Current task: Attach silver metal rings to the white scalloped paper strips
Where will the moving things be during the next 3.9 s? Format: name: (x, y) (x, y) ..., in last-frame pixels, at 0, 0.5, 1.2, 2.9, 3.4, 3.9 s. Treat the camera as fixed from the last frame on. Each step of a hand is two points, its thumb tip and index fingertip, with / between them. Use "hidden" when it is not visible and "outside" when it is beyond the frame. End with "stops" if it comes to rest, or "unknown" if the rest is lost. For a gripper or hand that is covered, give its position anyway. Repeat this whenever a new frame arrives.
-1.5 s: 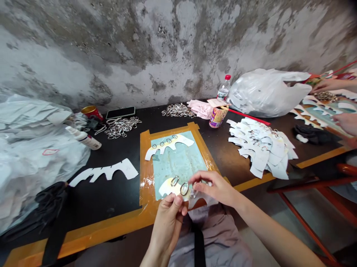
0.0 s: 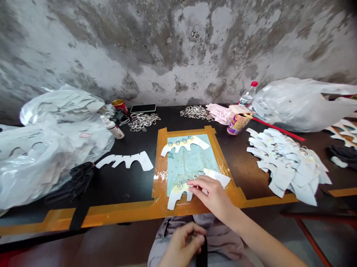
black cloth: (78, 181) (78, 181) (78, 181) outside (71, 242) (67, 187)
left hand: (206, 237)/(206, 238) (156, 219)/(161, 215) (39, 214)/(47, 200) unknown
right hand: (189, 186)/(186, 186) (170, 211)/(176, 213) (109, 261)/(104, 254) outside outside (221, 179)/(216, 166)

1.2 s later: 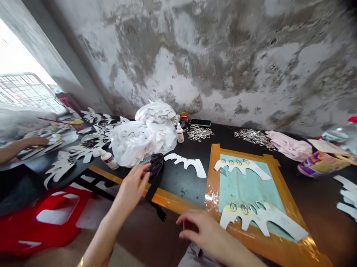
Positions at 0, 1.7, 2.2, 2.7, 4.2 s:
white scalloped paper strip with metal rings: (258, 217) (258, 217) (258, 217) (251, 213) (284, 248)
black cloth: (156, 165) (149, 232) (164, 204) (183, 167) (183, 167)
right hand: (181, 236)/(177, 228) (151, 254)/(152, 241) outside (298, 225)/(292, 205) outside/(341, 242)

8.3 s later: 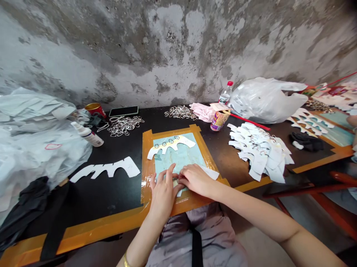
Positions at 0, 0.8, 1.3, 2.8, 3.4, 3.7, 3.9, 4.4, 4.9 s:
left hand: (179, 182)/(176, 166) (177, 181)/(176, 166) (176, 181)/(176, 164) (175, 196)/(180, 186) (180, 194)/(179, 185) (179, 188)/(177, 181) (180, 185)/(178, 180) (179, 184)/(181, 184) (179, 185)/(177, 183)

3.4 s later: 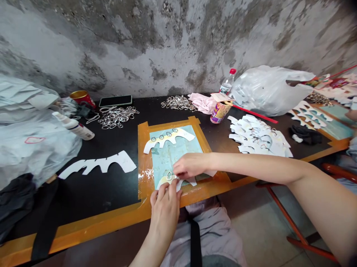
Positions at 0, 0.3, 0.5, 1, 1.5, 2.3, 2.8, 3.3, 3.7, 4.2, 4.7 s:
left hand: (178, 189)/(177, 180) (177, 184)/(176, 176) (179, 180)/(176, 176) (178, 179)/(180, 179) (178, 181)/(175, 178) (177, 179)/(177, 177) (179, 181)/(181, 184) (180, 182)/(181, 182) (180, 179)/(180, 174) (179, 179)/(180, 173) (177, 179)/(177, 177)
right hand: (179, 177)/(183, 177) (183, 176)/(186, 176) (180, 176)/(182, 175) (180, 170)/(178, 174) (179, 179)/(182, 176) (184, 179)/(187, 178) (187, 179)/(186, 180) (180, 174)/(184, 175) (181, 172)/(185, 174) (183, 172)/(186, 174) (180, 177)/(178, 179)

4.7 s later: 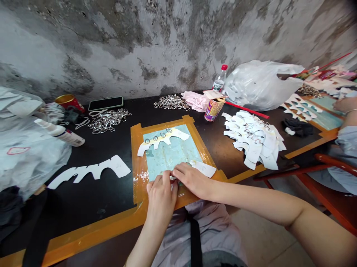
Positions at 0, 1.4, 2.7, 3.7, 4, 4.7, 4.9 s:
left hand: (173, 180)/(173, 179) (172, 180)/(173, 177) (171, 181)/(174, 183) (171, 174)/(174, 177) (175, 173)/(179, 170) (172, 181)/(174, 185) (170, 181)/(172, 185)

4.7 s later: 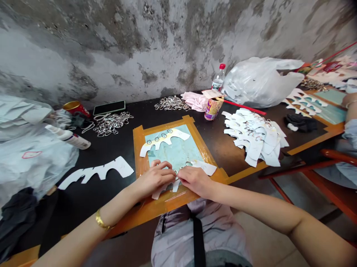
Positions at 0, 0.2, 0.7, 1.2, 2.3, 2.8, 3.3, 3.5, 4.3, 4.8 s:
left hand: (173, 180)/(174, 183) (171, 180)/(173, 183) (175, 178)/(175, 180) (173, 179)/(175, 182) (176, 175)/(172, 178) (173, 173)/(171, 172) (176, 174)/(173, 178) (172, 174)/(172, 175) (169, 177)/(172, 180) (165, 187)/(173, 184)

